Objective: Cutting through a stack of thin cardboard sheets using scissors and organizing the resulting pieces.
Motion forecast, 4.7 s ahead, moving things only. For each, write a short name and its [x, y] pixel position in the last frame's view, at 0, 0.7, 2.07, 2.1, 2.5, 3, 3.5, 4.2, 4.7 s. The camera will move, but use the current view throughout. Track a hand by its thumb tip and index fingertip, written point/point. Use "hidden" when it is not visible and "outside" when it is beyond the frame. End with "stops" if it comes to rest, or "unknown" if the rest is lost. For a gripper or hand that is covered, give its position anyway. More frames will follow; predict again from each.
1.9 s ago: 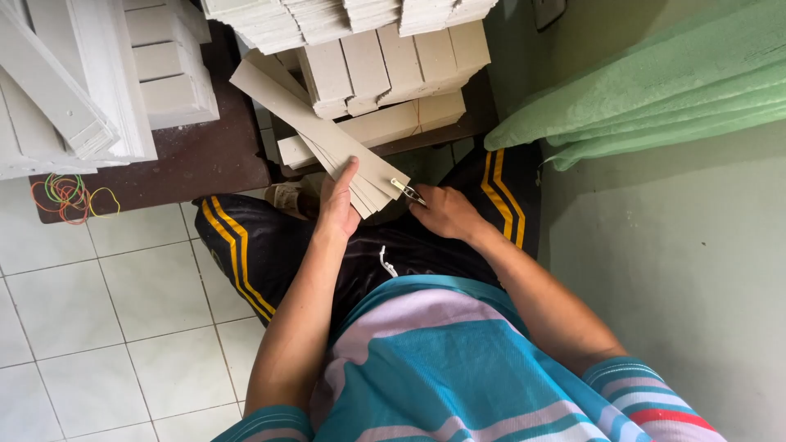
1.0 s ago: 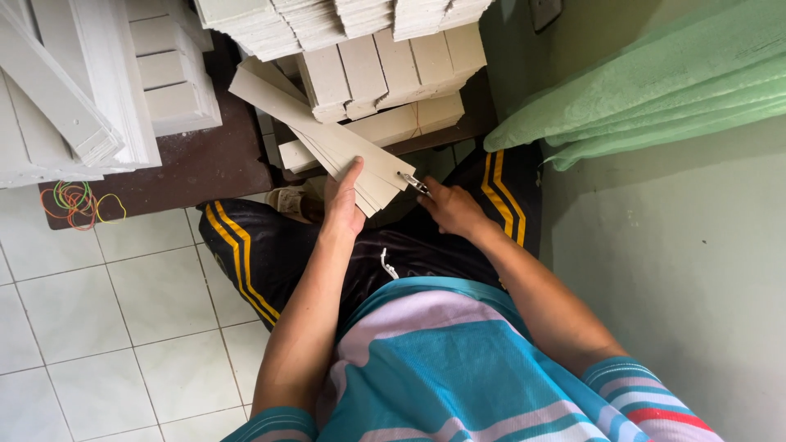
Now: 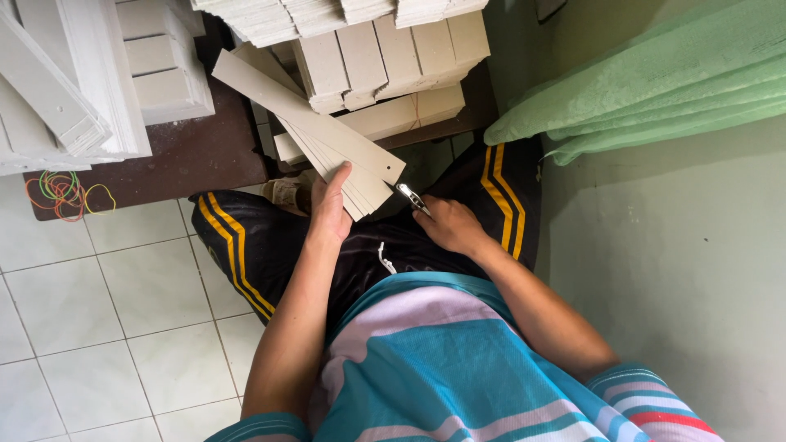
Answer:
metal hand hole punch: [413, 198] [417, 178] [400, 182] [400, 182] [404, 181] [417, 183] [409, 187] [398, 190] [401, 181]
right hand: [414, 212]/[422, 219] [406, 189]/[409, 191] [396, 198]/[404, 203] [394, 200]/[400, 202] [401, 200]/[405, 194] [414, 197]/[421, 201] [409, 202]/[415, 211] [390, 210]/[395, 208] [402, 197]/[409, 186]

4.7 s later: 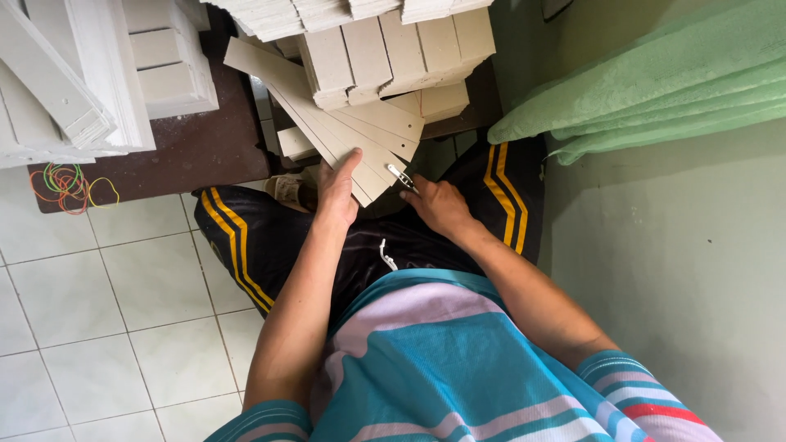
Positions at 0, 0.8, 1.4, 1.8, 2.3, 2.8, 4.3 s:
metal hand hole punch: [404, 178] [415, 189] [413, 192] [400, 193] [408, 190] [396, 190] [404, 193]
left hand: [359, 157]/[342, 153] [344, 143]/[353, 136] [346, 153]/[340, 146] [350, 155]/[339, 155] stops
right hand: [405, 194]/[412, 184] [408, 201]/[418, 211] [410, 207]/[421, 216] [398, 208]/[408, 217] [406, 204]/[414, 212] [389, 208]/[397, 204] [398, 206]/[406, 215]

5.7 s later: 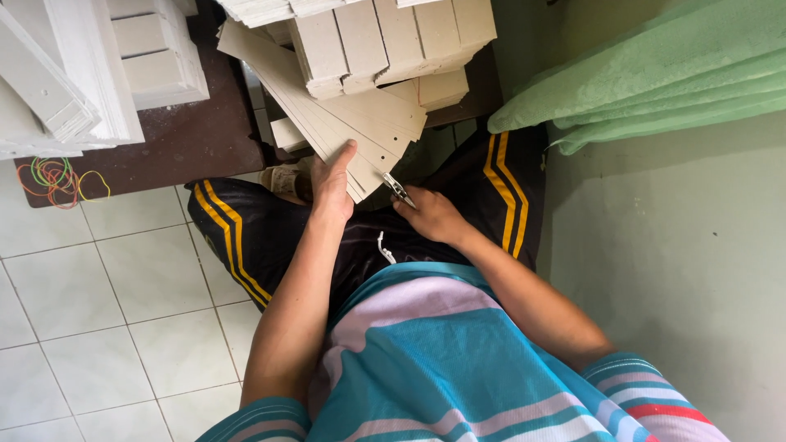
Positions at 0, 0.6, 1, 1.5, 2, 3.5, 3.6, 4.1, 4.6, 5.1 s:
left hand: [353, 150]/[335, 149] [350, 142]/[339, 136] [354, 146]/[337, 142] [342, 145]/[337, 137] [345, 148]/[335, 144] [358, 147]/[340, 143] [357, 147]/[339, 142] [354, 145]/[340, 139] [356, 146]/[340, 143] [330, 146]/[337, 136]
right hand: [392, 201]/[400, 206] [381, 207]/[381, 202] [399, 191]/[404, 185] [400, 200]/[410, 203] [385, 201]/[394, 211] [389, 204]/[401, 214] [383, 204]/[392, 215] [383, 207]/[381, 203] [397, 196]/[397, 194] [401, 198]/[410, 202]

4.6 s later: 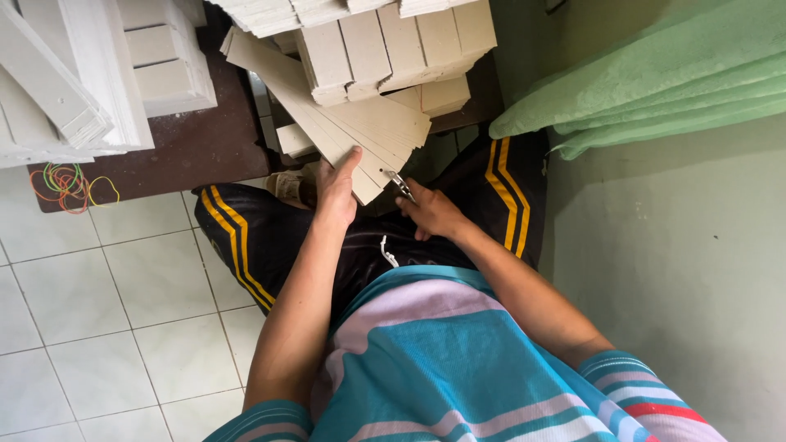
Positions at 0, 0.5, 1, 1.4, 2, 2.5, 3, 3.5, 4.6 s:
left hand: [360, 151]/[345, 148] [334, 151]/[341, 141] [342, 150]/[338, 148] [346, 150]/[340, 146] [351, 154]/[339, 149] [340, 157]/[334, 151] [347, 152]/[340, 147] [348, 154]/[340, 148] [353, 151]/[333, 148]
right hand: [400, 200]/[400, 198] [404, 202]/[413, 206] [396, 208]/[402, 217] [384, 213]/[387, 206] [399, 204]/[399, 198] [398, 207]/[408, 210] [382, 207]/[396, 213] [388, 210]/[386, 205] [393, 210]/[405, 219]

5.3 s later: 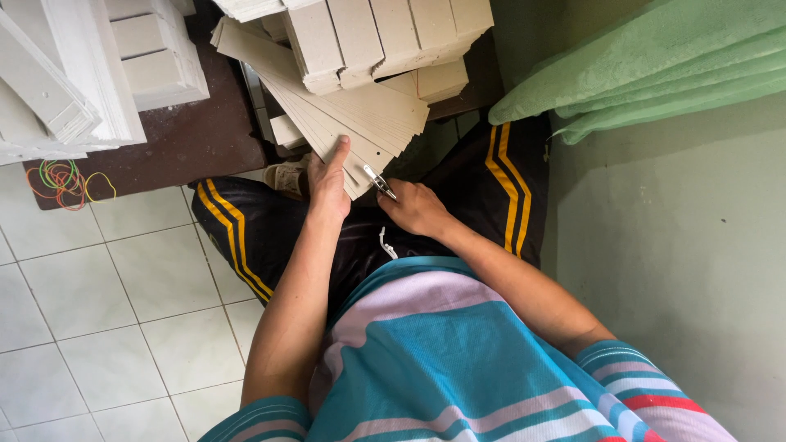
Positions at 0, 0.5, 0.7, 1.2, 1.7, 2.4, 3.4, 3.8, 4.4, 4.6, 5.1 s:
metal hand hole punch: [381, 183] [387, 177] [389, 174] [392, 189] [383, 185] [396, 171] [383, 187] [388, 180] [391, 176] [395, 183] [382, 185]
right hand: [378, 198]/[390, 204] [385, 196]/[383, 191] [390, 192]/[398, 181] [390, 204]/[401, 203] [380, 198]/[396, 208] [397, 187]/[403, 179] [376, 206]/[379, 203] [388, 200]/[385, 197] [392, 194]/[397, 195] [392, 197]/[401, 204] [381, 198]/[387, 208]

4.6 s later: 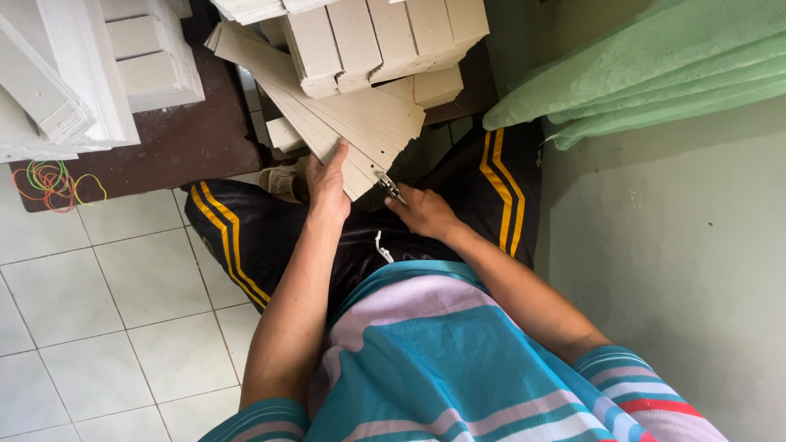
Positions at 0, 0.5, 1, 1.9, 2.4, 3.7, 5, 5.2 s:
metal hand hole punch: [391, 187] [378, 188] [380, 188] [399, 186] [394, 190] [373, 191] stops
left hand: [348, 142]/[332, 141] [346, 145]/[331, 145] [342, 140]/[335, 136] [327, 137]/[336, 128] [336, 142]/[330, 140] [335, 144]/[328, 142] [346, 144]/[329, 142] [347, 142]/[332, 140]
right hand: [388, 201]/[397, 208] [377, 202]/[383, 211] [377, 206]/[373, 203] [394, 200]/[404, 203] [396, 204]/[404, 213] [372, 209]/[383, 212] [375, 201]/[382, 210] [372, 208]/[374, 205]

